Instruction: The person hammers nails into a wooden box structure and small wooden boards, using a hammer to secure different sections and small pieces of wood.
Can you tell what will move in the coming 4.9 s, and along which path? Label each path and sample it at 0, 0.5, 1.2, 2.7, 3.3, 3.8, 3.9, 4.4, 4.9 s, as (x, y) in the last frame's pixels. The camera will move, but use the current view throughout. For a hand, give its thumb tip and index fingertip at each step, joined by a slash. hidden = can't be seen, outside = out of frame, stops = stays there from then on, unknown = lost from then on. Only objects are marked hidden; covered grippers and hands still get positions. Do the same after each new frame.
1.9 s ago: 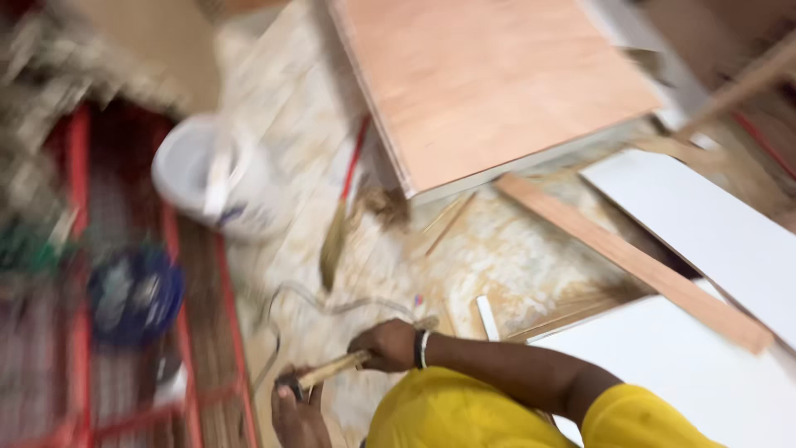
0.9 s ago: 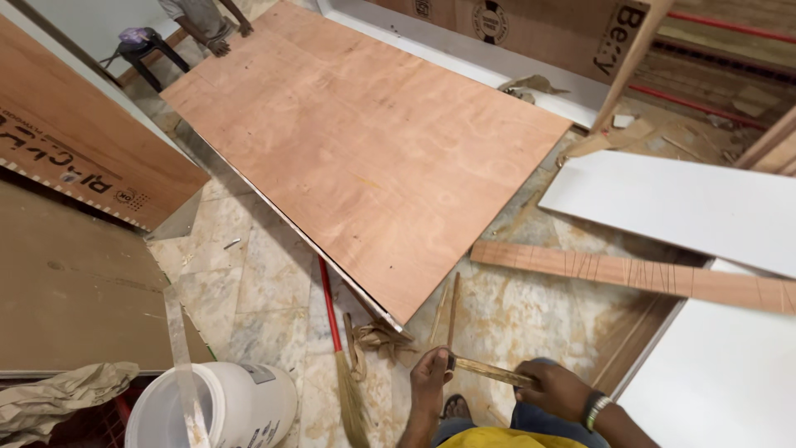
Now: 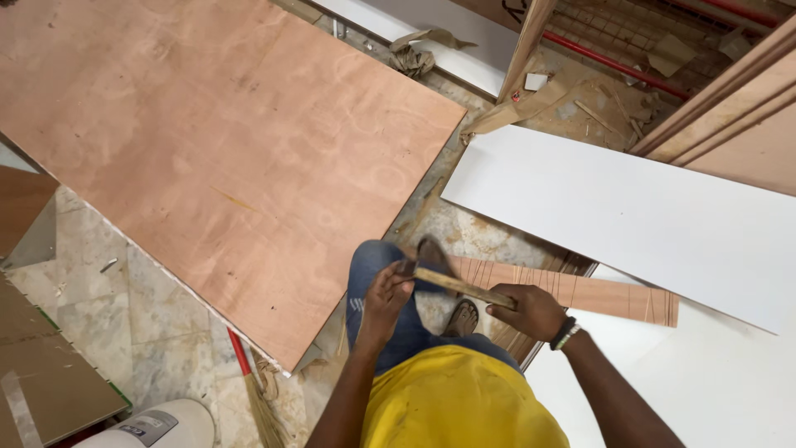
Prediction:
wooden-handled hammer: (456, 286) (465, 169) outside outside outside outside outside outside outside
left hand: (408, 285)/(402, 263) (401, 155)/(411, 163) (346, 115)/(342, 118) outside outside outside outside outside outside
right hand: (490, 311)/(491, 302) (491, 183)/(495, 182) outside outside outside outside outside outside outside

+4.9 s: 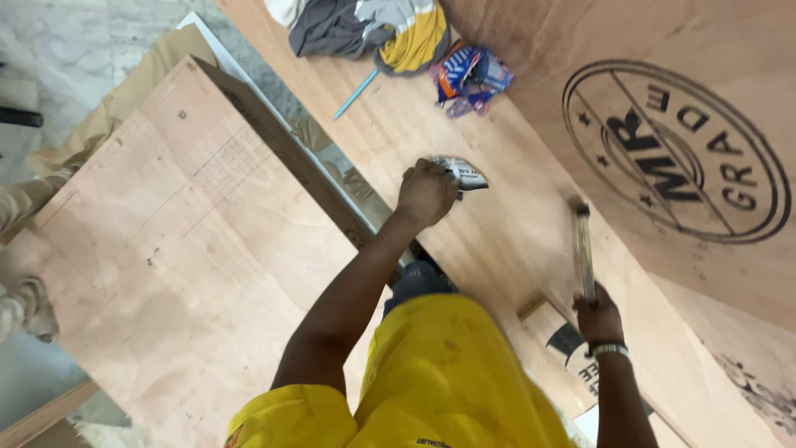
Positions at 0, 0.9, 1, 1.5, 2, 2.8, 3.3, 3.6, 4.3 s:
wooden-handled hammer: (585, 258) (559, 249) (553, 249) (535, 242) (530, 246) (435, 123) (220, 23) outside outside
white and black nail packet: (460, 175) (438, 184) (440, 187) (434, 176) (438, 178) (345, 66) (141, 70) (124, 71) (80, 94)
left hand: (455, 190)/(451, 191) (432, 182)/(434, 172) (430, 183)/(430, 176) (420, 140)/(430, 139) (430, 142)/(442, 135) (337, 92)/(338, 60) (149, 83)/(137, 71) (128, 74)/(114, 71) (70, 71)/(57, 72)
right hand: (578, 295)/(588, 282) (542, 285)/(549, 276) (534, 282)/(538, 272) (519, 269)/(522, 265) (517, 273)/(519, 262) (427, 178)/(430, 169) (239, 49)/(239, 40) outside outside

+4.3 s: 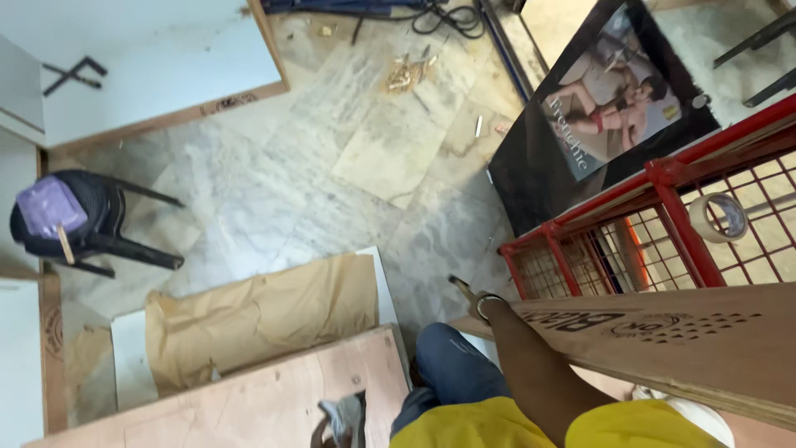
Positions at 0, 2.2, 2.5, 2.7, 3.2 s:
wooden-handled hammer: (465, 291) hidden (299, 241) (229, 304) (197, 322)
white and black nail packet: (342, 417) (327, 89) (312, 149) (297, 203) (305, 267)
left hand: (348, 396)/(329, 383) (317, 90)/(335, 86) (298, 145)/(316, 150) (286, 191)/(300, 200) (306, 258)/(313, 260)

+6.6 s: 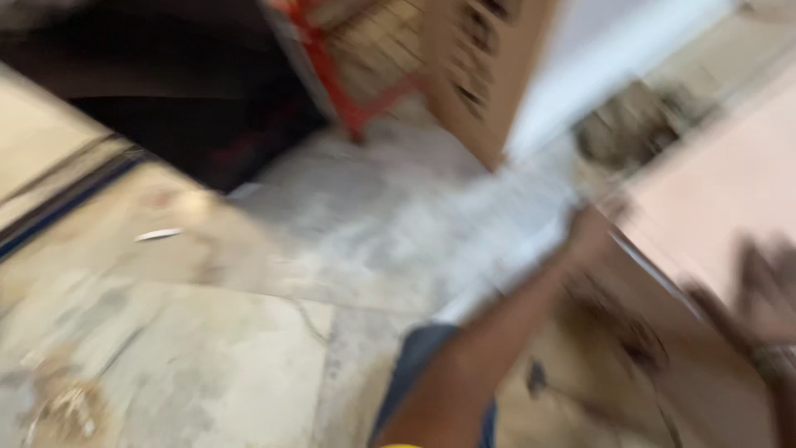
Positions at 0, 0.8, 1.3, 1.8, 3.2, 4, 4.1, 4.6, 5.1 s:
large plywood sheet: (721, 187) outside outside outside outside outside outside outside (786, 293)
left hand: (640, 217)/(631, 203) (650, 203)/(648, 188) (638, 203)/(630, 192) (675, 187)/(639, 182) (675, 182)/(648, 184) (567, 202)/(557, 176) (574, 209)/(560, 189) (671, 207)/(636, 189) (653, 202)/(631, 186)
right hand: (697, 301)/(757, 255) (720, 279)/(782, 248) (736, 411)/(729, 406) outside/(735, 365) (785, 363)/(750, 366) outside outside outside unknown

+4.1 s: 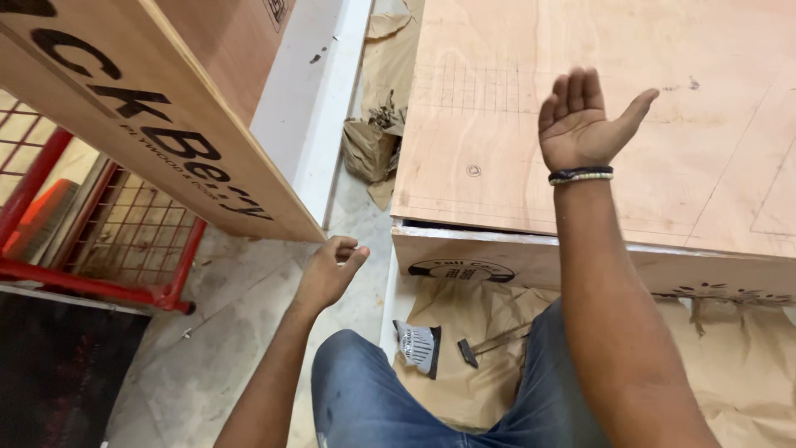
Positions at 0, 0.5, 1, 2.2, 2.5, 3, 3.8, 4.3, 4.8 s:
large plywood sheet: (634, 137) (532, 152) (486, 210) (584, 147) (599, 150) (533, 153) (537, 133) stops
left hand: (366, 251)/(351, 243) (420, 198)/(398, 200) (410, 203)/(392, 202) (417, 228)/(389, 209) (417, 225)/(397, 209) (393, 231)/(390, 211) (420, 228)/(392, 208) (431, 236)/(393, 209) (431, 238)/(393, 209)
right hand: (663, 91)/(592, 76) (683, 96)/(606, 96) unknown

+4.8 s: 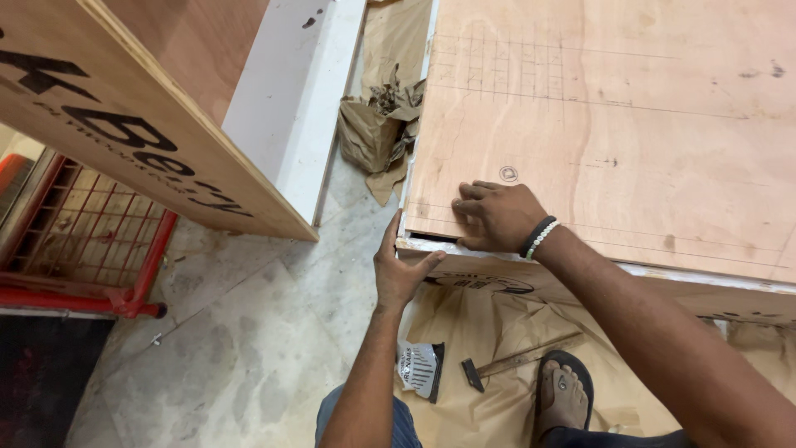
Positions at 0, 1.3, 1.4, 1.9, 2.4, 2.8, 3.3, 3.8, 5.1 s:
large plywood sheet: (603, 131) (516, 173) (517, 173) (538, 155) (527, 160) (522, 165) (514, 167) (527, 165) (578, 154)
left hand: (446, 251)/(399, 210) (439, 255)/(398, 215) (438, 254)/(397, 215) (441, 258)/(399, 217) (444, 254)/(399, 218) (442, 252)/(400, 218) (440, 255)/(398, 219) (438, 256)/(397, 222) (447, 187)/(413, 213)
right hand: (463, 244)/(465, 214) (439, 272)/(419, 226) (439, 259)/(418, 223) (443, 260)/(418, 226) (448, 261)/(420, 224) (447, 258)/(418, 226) (449, 257)/(417, 224) (451, 257)/(420, 222) (457, 205)/(462, 170)

